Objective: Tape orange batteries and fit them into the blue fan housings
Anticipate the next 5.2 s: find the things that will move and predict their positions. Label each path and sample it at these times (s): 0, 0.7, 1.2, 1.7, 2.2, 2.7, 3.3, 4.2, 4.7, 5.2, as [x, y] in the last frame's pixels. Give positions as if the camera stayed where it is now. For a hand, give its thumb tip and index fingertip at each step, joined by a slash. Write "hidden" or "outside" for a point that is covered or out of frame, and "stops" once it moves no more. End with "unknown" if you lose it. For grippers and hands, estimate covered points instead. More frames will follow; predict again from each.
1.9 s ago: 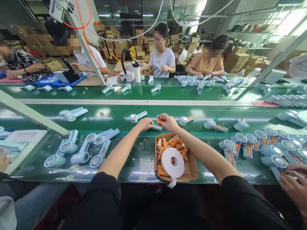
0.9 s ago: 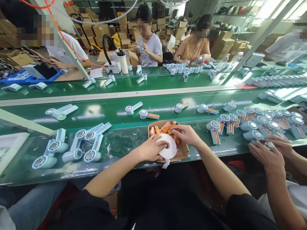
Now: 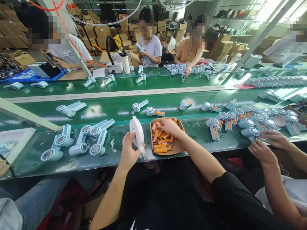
white tape roll: [137, 132] [146, 138] [149, 141] [171, 162] [169, 140] stops
blue fan housing: [139, 106] [139, 106] [139, 106] [139, 106] [139, 106] [149, 109] [148, 113] [152, 113] [156, 113] [155, 107]
orange battery: [160, 125] [168, 126] [164, 131] [191, 122] [190, 127] [182, 112] [156, 113] [156, 114] [158, 110] [160, 106]
left hand: [140, 144]/[136, 135] [140, 152]/[147, 140] [140, 151]/[152, 142] [160, 165]/[170, 158] [158, 113]/[158, 110] [146, 117]/[145, 117] [152, 111]/[153, 112] [156, 111]/[157, 112] [158, 110]/[159, 111] [168, 127]/[168, 126]
right hand: [158, 125]/[158, 122] [170, 128]/[170, 123] [164, 137]/[163, 129] [189, 124]/[190, 121] [190, 128]/[193, 123] [182, 114]/[183, 108] [155, 113]/[155, 113] [157, 115]/[155, 113] [158, 116]/[157, 115] [190, 144]/[193, 154]

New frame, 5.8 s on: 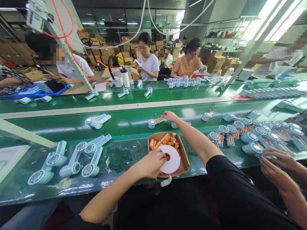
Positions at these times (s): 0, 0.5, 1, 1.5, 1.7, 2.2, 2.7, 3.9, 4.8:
white tape roll: [167, 158] [137, 161] [131, 158] [136, 160] [140, 163] [148, 164] [171, 171] [168, 157] [168, 157]
blue fan housing: [155, 122] [157, 123] [184, 126] stops
blue fan housing: [100, 123] [100, 123] [100, 123] [100, 123] [100, 123] [100, 123] [100, 123] [130, 122] [146, 125]
orange battery: [160, 119] [162, 121] [188, 124] stops
orange battery: hidden hidden hidden [156, 168] [164, 154] [162, 160] [201, 140] [189, 143] [150, 123]
left hand: [165, 175]/[171, 162] [137, 174]/[137, 161] [133, 168]/[133, 159] [134, 173]/[137, 162] [135, 176]/[142, 166] [137, 173]/[152, 168] [168, 190]/[174, 171] [132, 127]/[133, 123] [149, 128]/[150, 128]
right hand: [160, 117]/[161, 116] [162, 120]/[164, 119] [150, 221]/[159, 220] [158, 165]/[154, 164] [165, 152]/[163, 143] [161, 168]/[158, 153] [201, 134]/[203, 134] [192, 144]/[192, 138] [151, 126]/[150, 124]

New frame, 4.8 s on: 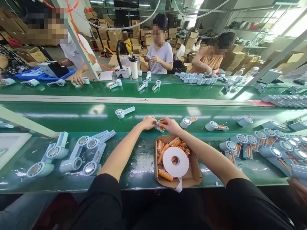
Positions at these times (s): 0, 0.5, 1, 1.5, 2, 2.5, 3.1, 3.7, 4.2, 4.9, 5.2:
white tape roll: [176, 162] [176, 162] [176, 161] [164, 154] [138, 157] [150, 167] [168, 178] [174, 162] stops
blue fan housing: [156, 125] [157, 127] [184, 131] stops
blue fan housing: [123, 112] [123, 112] [123, 112] [123, 112] [123, 112] [123, 112] [123, 112] [144, 114] [154, 126] [155, 124] [157, 125]
orange battery: [161, 123] [160, 127] [182, 141] stops
orange battery: hidden hidden hidden hidden hidden [192, 195] [220, 187] [232, 177] [180, 129] [157, 127] [160, 130]
left hand: [156, 127]/[157, 126] [160, 119]/[160, 119] [175, 161]/[177, 154] [165, 170]/[167, 156] [144, 170]/[143, 154] [140, 178]/[154, 170] [161, 189]/[171, 180] [150, 115]/[149, 111] [151, 126]/[151, 126] [159, 120]/[157, 120] [161, 119]/[159, 119]
right hand: [160, 125]/[158, 122] [160, 129]/[159, 125] [190, 143]/[184, 142] [189, 168]/[183, 163] [166, 175]/[159, 170] [170, 165]/[166, 160] [194, 148]/[194, 145] [209, 154]/[211, 155] [169, 123]/[168, 117] [155, 128]/[155, 126] [159, 125]/[156, 124]

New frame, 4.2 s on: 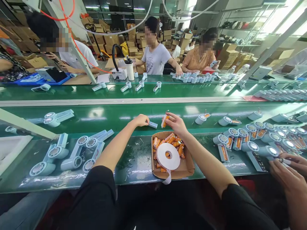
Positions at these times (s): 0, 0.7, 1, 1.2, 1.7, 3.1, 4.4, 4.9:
white tape roll: [168, 156] [168, 156] [168, 156] [168, 156] [169, 152] [156, 164] [170, 164] [163, 150]
blue fan housing: [148, 123] [150, 121] [151, 122] [156, 124] [173, 123] stops
orange battery: [165, 121] [150, 123] [152, 125] [170, 133] stops
orange battery: hidden hidden hidden hidden hidden [172, 153] [190, 147] [222, 157]
left hand: [147, 125]/[147, 125] [155, 118]/[153, 119] [156, 117]/[154, 118] [160, 123]/[160, 120] [164, 168]/[171, 157] [143, 174]/[158, 169] [168, 189]/[175, 177] [127, 146]/[127, 140]
right hand: [162, 120]/[162, 114] [151, 126]/[151, 124] [155, 123]/[152, 122] [171, 126]/[167, 125] [178, 179]/[172, 176] [173, 159]/[165, 147] [194, 145]/[196, 139] [219, 160]/[226, 152]

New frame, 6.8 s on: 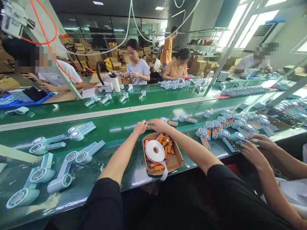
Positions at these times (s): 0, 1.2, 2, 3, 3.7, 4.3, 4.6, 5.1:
white tape roll: [155, 151] [142, 157] [155, 160] [157, 151] stops
blue fan housing: [146, 127] [177, 122] stops
blue fan housing: [82, 134] [82, 134] [82, 134] [101, 126] [126, 126] [148, 126] [150, 125] [155, 122]
orange battery: [149, 127] [182, 120] stops
orange battery: hidden [162, 154] [176, 148] [194, 146] [147, 121] [150, 127] [151, 126] [154, 123]
left hand: [151, 126]/[149, 126] [140, 169]/[143, 159] [156, 172]/[158, 163] [109, 128]/[108, 131] unknown
right hand: [151, 128]/[148, 127] [162, 153]/[158, 151] [174, 142]/[173, 139] [196, 145]/[195, 141] [147, 122]/[147, 119] [151, 131]/[150, 129] [150, 132]/[151, 130] [169, 140]/[166, 140]

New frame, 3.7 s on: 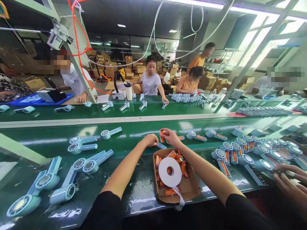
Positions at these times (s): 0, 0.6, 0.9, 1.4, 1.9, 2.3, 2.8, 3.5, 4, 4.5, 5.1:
white tape roll: [170, 171] [170, 171] [170, 171] [170, 171] [166, 164] [132, 162] [145, 171] [158, 175] [164, 182] [168, 184] [166, 186]
blue fan housing: [138, 139] [162, 141] [165, 140] [176, 141] stops
orange battery: [162, 135] [163, 142] [166, 141] [171, 139] [177, 137] stops
orange battery: hidden hidden hidden hidden hidden hidden hidden [190, 168] [189, 168] [188, 171] [206, 160]
right hand: [158, 136]/[158, 131] [162, 145]/[160, 143] [160, 145]/[161, 144] [184, 159]/[179, 159] [188, 195]/[177, 185] [171, 205]/[166, 199] [171, 161]/[169, 161] [193, 166]/[184, 153] [189, 167]/[186, 166] [188, 168]/[181, 165] [206, 162]/[198, 152]

